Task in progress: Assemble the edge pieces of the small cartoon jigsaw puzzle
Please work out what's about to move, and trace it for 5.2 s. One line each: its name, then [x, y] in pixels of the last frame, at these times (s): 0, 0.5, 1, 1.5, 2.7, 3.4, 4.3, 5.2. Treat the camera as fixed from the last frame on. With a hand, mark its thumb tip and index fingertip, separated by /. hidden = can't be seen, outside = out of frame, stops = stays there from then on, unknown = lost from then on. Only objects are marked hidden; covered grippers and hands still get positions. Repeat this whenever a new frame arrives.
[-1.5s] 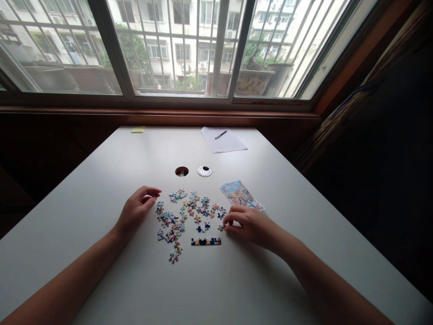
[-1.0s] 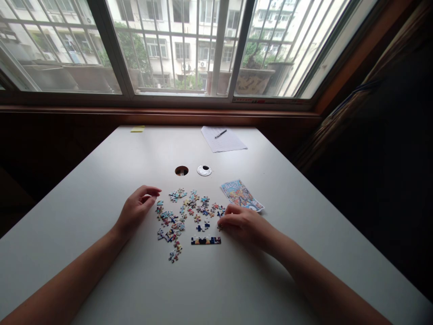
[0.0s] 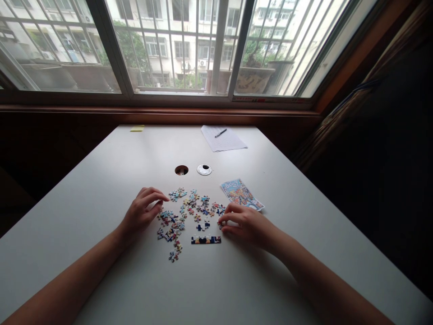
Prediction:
orange-pink jigsaw piece: [222, 225] [222, 225] [223, 226] [224, 227] [225, 228] [225, 229] [227, 233] [227, 233]
left hand: [161, 202]/[168, 202] [161, 201]/[167, 201] [160, 201]/[168, 201] [161, 201]/[168, 201] [167, 211]/[173, 213] [174, 242]/[182, 242] [174, 233]/[180, 234] [168, 208]/[176, 206]
right hand: [225, 229]/[220, 225] [226, 227]/[219, 225] [227, 228]/[222, 227] [230, 230]/[224, 227] [229, 230]/[224, 229] [229, 230]/[224, 229] [233, 226]/[230, 227] [232, 222]/[228, 224]

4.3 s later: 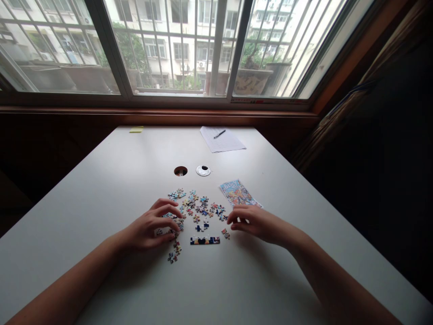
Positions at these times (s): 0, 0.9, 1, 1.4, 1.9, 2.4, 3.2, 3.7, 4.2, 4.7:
left hand: [173, 234]/[180, 235] [167, 209]/[175, 207] stops
right hand: [232, 226]/[229, 227] [231, 223]/[227, 224] [231, 223]/[226, 225] [231, 226]/[222, 227] [232, 215]/[224, 212] [231, 219]/[223, 218] [229, 222]/[221, 220] [228, 223]/[218, 219] stops

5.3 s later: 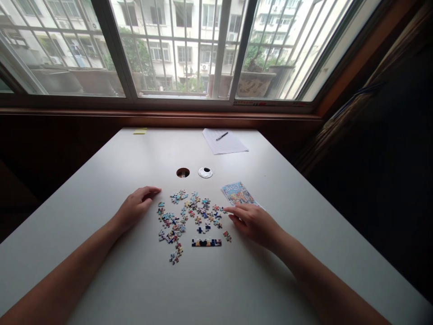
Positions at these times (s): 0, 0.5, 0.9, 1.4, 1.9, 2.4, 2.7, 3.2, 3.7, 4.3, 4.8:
left hand: [150, 201]/[160, 192] [158, 203]/[162, 200] [162, 206]/[164, 204] stops
right hand: [233, 216]/[225, 212] [234, 214]/[227, 211] [241, 205]/[234, 202] [267, 193]/[263, 189] [281, 186]/[276, 182] [274, 187]/[271, 182] [274, 187]/[270, 183] [272, 188]/[268, 183] [269, 189]/[266, 184] stops

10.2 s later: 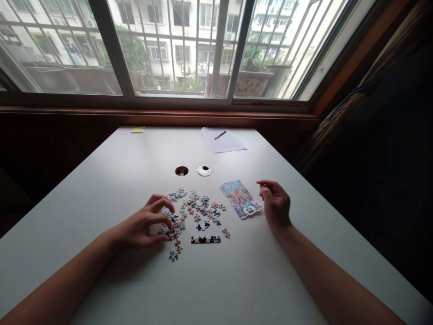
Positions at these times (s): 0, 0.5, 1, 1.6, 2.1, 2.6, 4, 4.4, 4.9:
dark blue jigsaw edge piece: [169, 237] [168, 235] [170, 234] [180, 235] [190, 240] stops
left hand: [167, 237]/[170, 233] [167, 235]/[168, 234] [170, 234]/[170, 233] [177, 235]/[178, 235] [188, 237]/[188, 239] [184, 238]/[187, 238] [183, 240]/[186, 236] [185, 237]/[187, 236] [186, 236]/[188, 235]
right hand: [263, 188]/[258, 184] [263, 188]/[258, 184] [263, 188]/[258, 185] [263, 188]/[257, 185] [260, 189]/[255, 187] [259, 190]/[253, 188] [209, 246]/[198, 239] stops

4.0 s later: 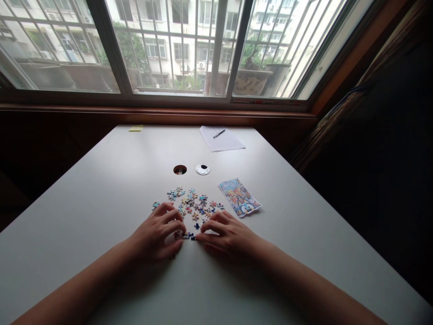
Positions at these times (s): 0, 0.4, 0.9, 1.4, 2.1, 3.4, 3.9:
left hand: [180, 239]/[184, 235] [182, 236]/[185, 235] [184, 235]/[185, 234] [184, 238]/[186, 236] [184, 236]/[186, 235] [178, 243]/[194, 241] [169, 210]/[177, 209]
right hand: [207, 245]/[196, 238] [206, 245]/[196, 238] [206, 244]/[196, 238] [206, 244]/[196, 238] [205, 251]/[194, 240] [224, 216]/[215, 213] [240, 199]/[232, 197]

